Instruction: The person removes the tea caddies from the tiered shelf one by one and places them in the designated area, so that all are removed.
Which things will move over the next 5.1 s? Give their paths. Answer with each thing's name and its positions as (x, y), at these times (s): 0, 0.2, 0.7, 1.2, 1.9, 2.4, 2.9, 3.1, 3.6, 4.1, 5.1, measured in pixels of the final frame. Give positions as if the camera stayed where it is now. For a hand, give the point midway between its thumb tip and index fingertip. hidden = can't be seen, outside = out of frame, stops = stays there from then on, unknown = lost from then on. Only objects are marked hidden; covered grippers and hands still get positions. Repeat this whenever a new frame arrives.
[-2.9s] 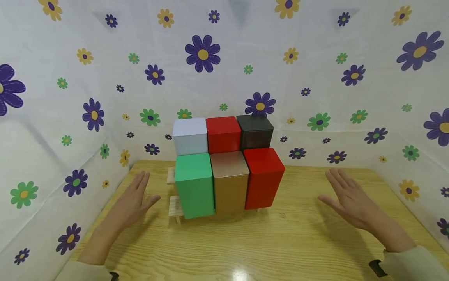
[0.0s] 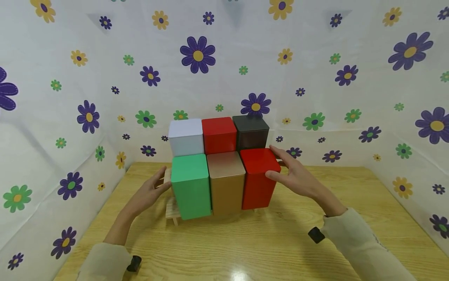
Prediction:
red tea caddy: (260, 179) (261, 179) (266, 182) (278, 184) (302, 181) (308, 178) (298, 174) (295, 172) (289, 170) (285, 169) (285, 168)
right hand: (268, 159) (269, 160) (274, 164) (287, 166) (312, 163) (318, 159) (306, 155) (301, 154) (296, 152) stops

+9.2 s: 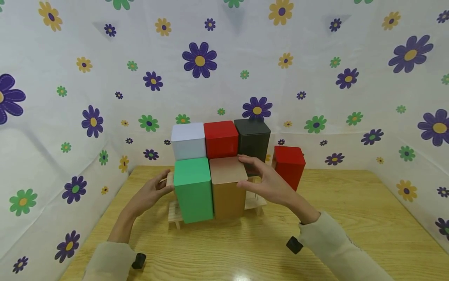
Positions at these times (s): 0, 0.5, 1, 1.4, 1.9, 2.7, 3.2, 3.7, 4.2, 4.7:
gold tea caddy: (229, 187) (236, 194) (256, 196) (279, 193) (305, 192) (331, 183) (324, 173) (316, 172) (312, 173) (310, 173)
right hand: (239, 170) (247, 177) (267, 178) (291, 174) (320, 174) (347, 164) (339, 155) (331, 154) (326, 158) (324, 158)

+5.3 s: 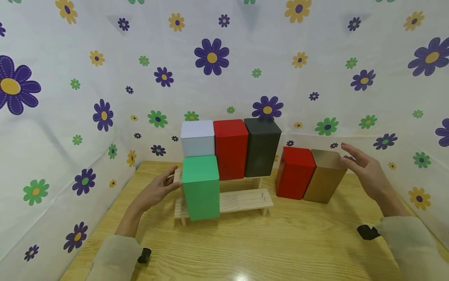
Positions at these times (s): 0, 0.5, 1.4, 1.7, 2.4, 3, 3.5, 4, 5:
green tea caddy: (201, 187) (201, 187) (201, 187) (201, 187) (201, 187) (201, 187) (201, 187) (200, 189) (211, 196)
right hand: (340, 151) (330, 151) (298, 165) (285, 168) (244, 169) (224, 170) (217, 170) (213, 172) (223, 178)

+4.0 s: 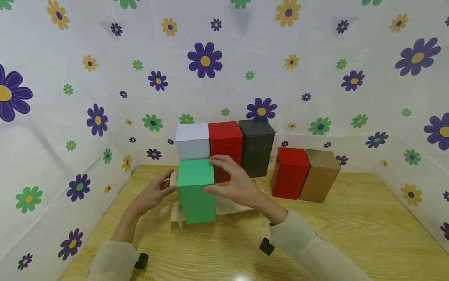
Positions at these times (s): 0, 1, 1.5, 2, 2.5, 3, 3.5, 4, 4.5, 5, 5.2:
green tea caddy: (196, 191) (207, 197) (237, 199) (266, 195) (293, 192) (317, 195) (329, 199) (327, 200) (325, 197) stops
right hand: (209, 174) (219, 179) (248, 180) (279, 177) (307, 175) (332, 178) (345, 179) (343, 182) stops

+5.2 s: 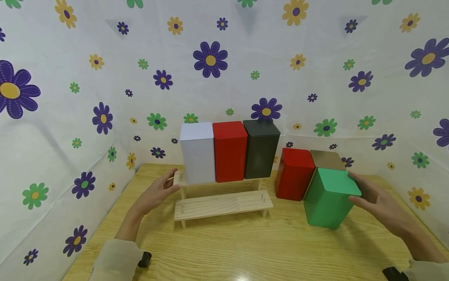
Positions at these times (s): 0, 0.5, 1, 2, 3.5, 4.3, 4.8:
black tea caddy: (262, 149) (262, 149) (262, 149) (262, 149) (262, 150) (270, 157) (288, 165)
right hand: (347, 182) (351, 169) (336, 158) (293, 138) (268, 130) (280, 137) (299, 145)

